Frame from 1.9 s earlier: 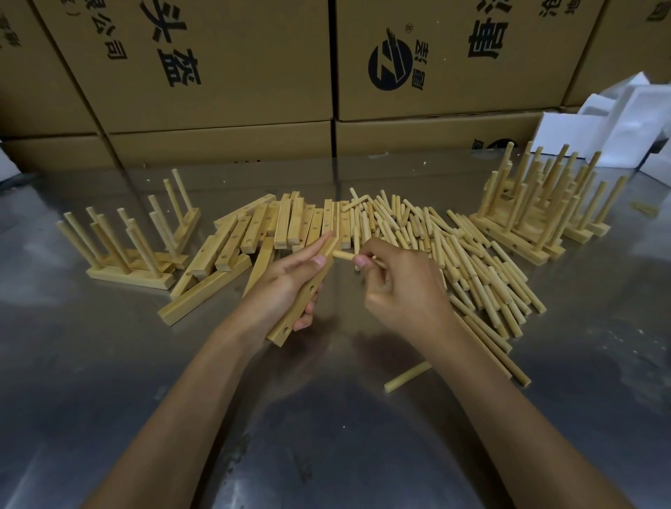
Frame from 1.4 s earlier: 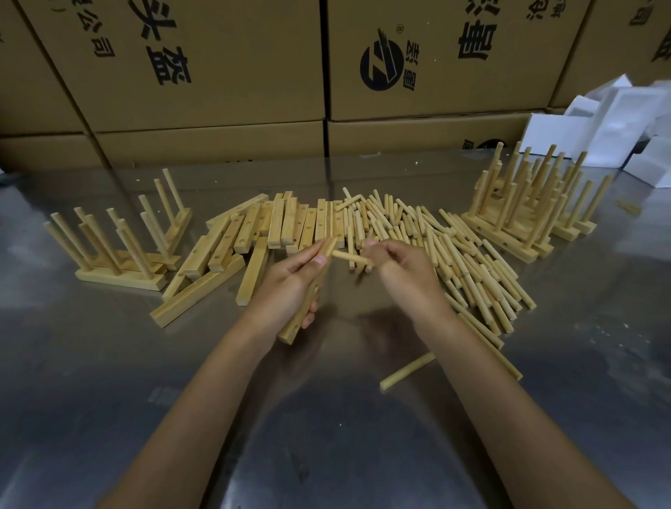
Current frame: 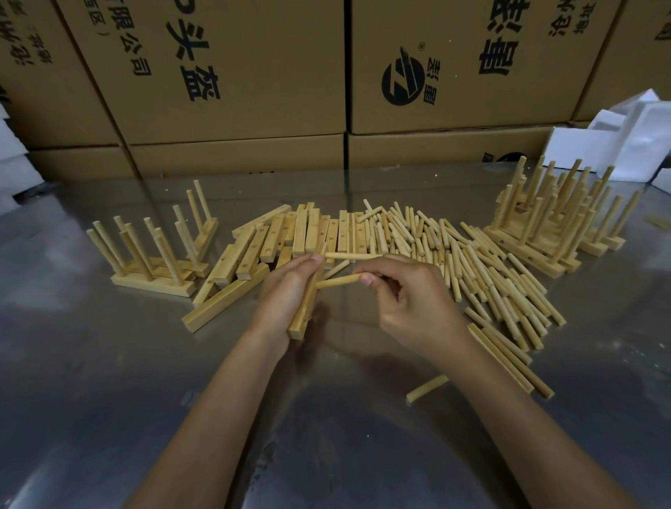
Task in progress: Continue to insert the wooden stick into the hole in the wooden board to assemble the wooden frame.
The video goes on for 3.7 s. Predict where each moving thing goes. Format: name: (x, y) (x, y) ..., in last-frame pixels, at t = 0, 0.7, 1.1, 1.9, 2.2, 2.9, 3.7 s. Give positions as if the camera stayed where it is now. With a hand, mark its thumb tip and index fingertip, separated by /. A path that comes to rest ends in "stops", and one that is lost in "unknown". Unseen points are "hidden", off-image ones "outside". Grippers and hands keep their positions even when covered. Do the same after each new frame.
wooden board with three holes: (307, 295) (311, 291) (314, 293) (303, 287) (304, 286) (299, 284) (315, 284)
round wooden stick: (354, 256) (354, 248) (355, 252) (345, 246) (343, 244) (339, 240) (348, 229)
round wooden stick: (347, 279) (349, 283) (352, 284) (342, 273) (342, 270) (340, 270) (354, 264)
round wooden stick: hidden hidden hidden hidden (426, 267) (328, 313) (362, 306)
left hand: (318, 254)/(321, 250) (317, 258)/(329, 265) (317, 257)/(325, 259) (307, 256)/(319, 265) (306, 255)/(318, 264) (303, 251)/(316, 255) (303, 245)/(309, 239)
right hand: (371, 277)/(356, 275) (365, 269)/(366, 298) (365, 271)/(368, 301) (412, 303)/(428, 310) (408, 264)/(417, 274) (327, 315)/(315, 311) (347, 314)/(344, 312)

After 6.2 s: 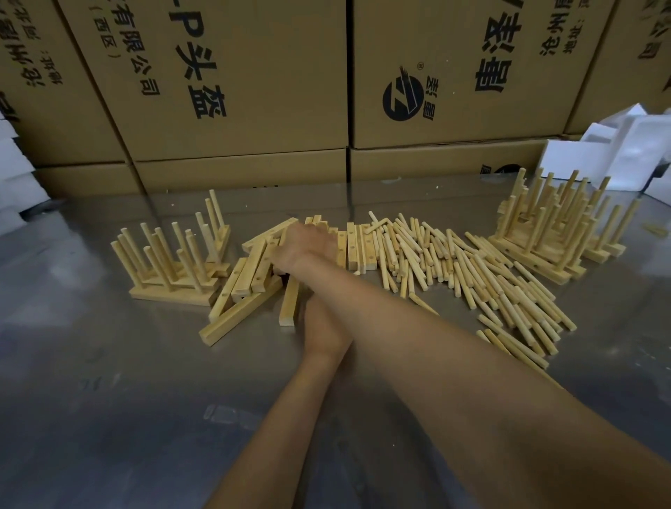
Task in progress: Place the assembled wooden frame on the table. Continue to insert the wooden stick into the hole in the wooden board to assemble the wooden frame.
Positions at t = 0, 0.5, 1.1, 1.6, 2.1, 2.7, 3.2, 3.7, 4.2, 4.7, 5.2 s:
wooden board with three holes: hidden hidden (319, 239) (353, 288) (332, 297) (345, 308) (353, 309) (358, 313) (357, 318) (322, 305) (321, 305)
round wooden stick: (424, 305) (424, 305) hidden hidden (426, 303) (402, 273) (400, 278) (402, 280) (400, 285) (367, 266) (362, 266)
right hand: (274, 249)/(288, 244) (273, 252)/(294, 256) (319, 224)/(337, 250) (372, 311)/(369, 321) (436, 306)/(434, 310) (406, 281)/(397, 268) (408, 279)/(403, 283) (409, 284)/(403, 287) (400, 287)/(400, 296) (463, 268)/(450, 269) (427, 284)/(435, 299)

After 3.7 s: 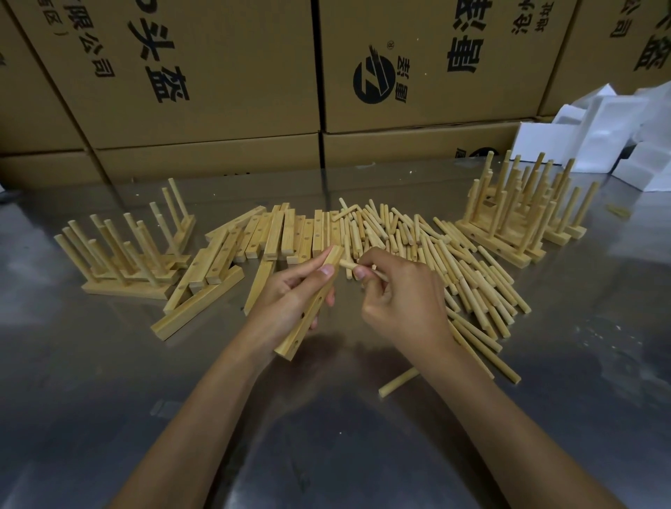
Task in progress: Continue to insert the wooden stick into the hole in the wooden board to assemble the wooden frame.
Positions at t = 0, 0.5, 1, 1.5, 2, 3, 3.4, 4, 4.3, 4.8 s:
wooden board with three holes: (310, 302) (311, 307) (281, 295) (281, 295) (274, 290) (291, 283) (296, 293) (299, 293) (289, 289) (280, 286)
round wooden stick: (356, 268) (355, 273) (326, 254) (322, 254) (305, 238) (341, 236) (347, 250) (347, 246) (330, 242) (318, 235)
round wooden stick: hidden hidden hidden hidden (384, 254) (327, 275) (331, 286) (337, 286) (326, 278) (320, 270)
left hand: (331, 265)/(340, 242) (333, 270)/(341, 246) (288, 256)/(289, 244) (281, 262)/(286, 253) (275, 260)/(286, 260) (298, 248)/(304, 236) (308, 258)/(313, 246) (313, 253)/(313, 237) (296, 253)/(302, 243) (285, 251)/(288, 238)
right hand: (363, 272)/(357, 275) (356, 275)/(355, 284) (421, 254)/(407, 256) (389, 271)/(397, 286) (391, 269)/(394, 265) (337, 274)/(332, 274) (332, 287)/(323, 285) (331, 286)/(321, 292) (348, 256)/(339, 261) (383, 282)/(382, 279)

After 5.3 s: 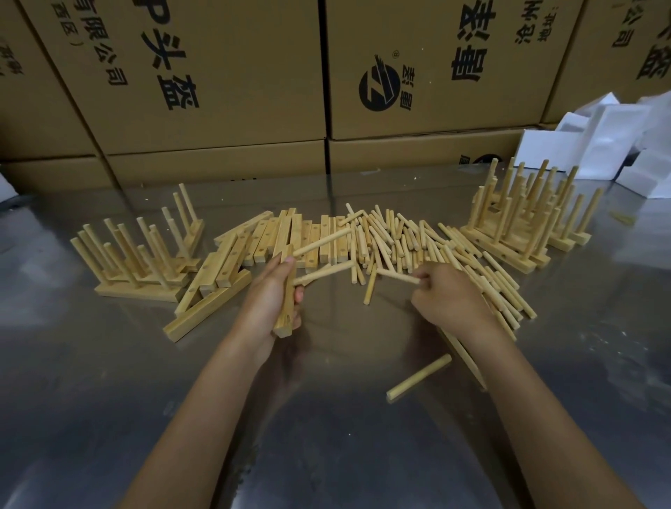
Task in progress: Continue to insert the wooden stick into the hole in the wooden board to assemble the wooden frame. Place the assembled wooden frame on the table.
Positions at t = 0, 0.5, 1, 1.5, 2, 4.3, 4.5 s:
wooden board with three holes: (285, 290) (279, 287) (295, 289) (291, 286) (293, 281) (138, 292) (138, 292)
round wooden stick: (322, 241) (314, 239) (340, 244) (331, 243) (333, 239) (83, 264) (83, 264)
round wooden stick: (323, 273) (316, 270) (336, 279) (332, 277) (333, 277) (120, 264) (120, 264)
round wooden stick: (401, 277) (310, 306) (324, 316) (322, 317) (329, 318) (152, 265) (152, 265)
left hand: (290, 257)/(298, 252) (283, 255)/(298, 261) (300, 256)/(312, 256) (295, 254)/(295, 240) (292, 250)/(287, 231) unknown
right hand: (420, 286)/(406, 276) (333, 295)/(323, 304) (313, 321)/(309, 317) (309, 319)/(295, 311) (306, 321)/(301, 315) (215, 268)/(219, 272) (324, 251)/(319, 257)

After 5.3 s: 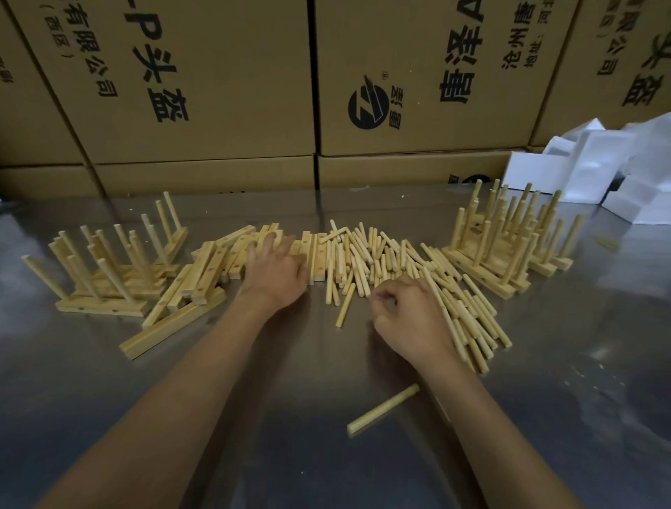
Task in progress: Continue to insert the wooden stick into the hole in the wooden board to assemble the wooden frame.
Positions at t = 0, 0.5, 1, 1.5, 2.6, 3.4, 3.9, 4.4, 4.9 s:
wooden board with three holes: (298, 255) (296, 272) (320, 257) (331, 309) (278, 331) (299, 332) (269, 316) (263, 317) (278, 325)
round wooden stick: hidden (291, 333) (296, 383) (296, 383) (332, 305) (336, 305) (291, 258) (279, 256) (301, 275)
round wooden stick: (345, 304) (345, 304) (345, 304) (345, 304) (345, 304) (345, 304) (341, 314) (324, 298) (300, 308)
left hand: (307, 263)/(305, 260) (303, 295)/(304, 282) (299, 283)/(310, 268) (324, 280)/(345, 289) (304, 283)/(318, 270) (324, 296)/(332, 274) (279, 285)/(294, 289) (271, 286)/(295, 296) (285, 287)/(306, 311)
right hand: (378, 295)/(372, 296) (375, 297)/(367, 297) (368, 280)/(361, 271) (326, 295)/(328, 275) (341, 303)/(334, 296) (344, 274)/(343, 282) (337, 304)/(336, 306) (344, 305)/(327, 297) (306, 309)/(299, 301)

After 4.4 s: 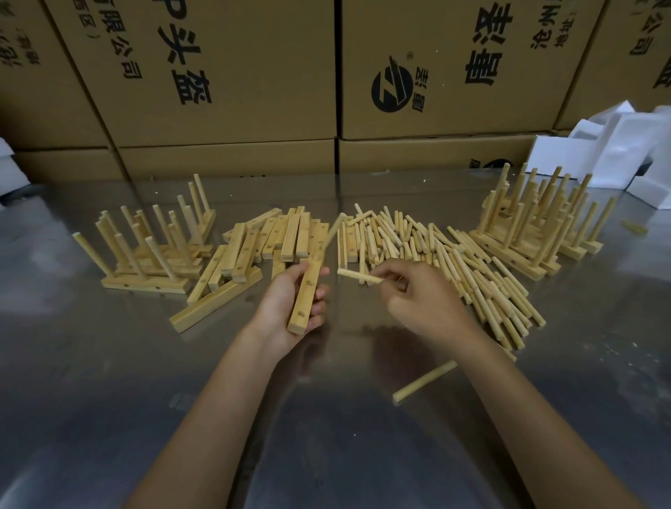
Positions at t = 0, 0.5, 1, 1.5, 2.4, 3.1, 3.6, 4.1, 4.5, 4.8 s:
wooden board with three holes: (306, 294) (322, 301) (320, 305) (324, 309) (297, 290) (299, 291) (301, 290) (298, 294) (304, 300) (307, 296)
round wooden stick: (331, 233) (355, 250) (337, 258) (323, 245) (298, 223) (306, 227) (312, 228) (313, 235) (316, 246) (329, 245)
round wooden stick: (363, 277) (343, 285) (334, 283) (334, 280) (295, 249) (301, 247) (313, 250) (319, 256) (328, 264) (337, 270)
round wooden stick: hidden hidden hidden hidden (368, 274) (370, 281) (389, 294) (310, 314) (315, 317) (319, 320)
left hand: (310, 265)/(333, 275) (324, 266)/(345, 289) (318, 269)/(338, 290) (318, 275)/(340, 290) (292, 264)/(319, 270) (293, 264)/(319, 272) (293, 260)/(318, 270) (287, 256)/(316, 264) (297, 263)/(325, 273) (295, 257)/(314, 265)
right hand: (383, 284)/(366, 276) (350, 286)/(342, 278) (339, 275)/(336, 281) (331, 278)/(328, 266) (375, 289)/(362, 289) (369, 285)/(379, 288) (365, 243)/(356, 249) (323, 316)/(309, 311) (317, 320)/(298, 299) (320, 312)/(314, 317)

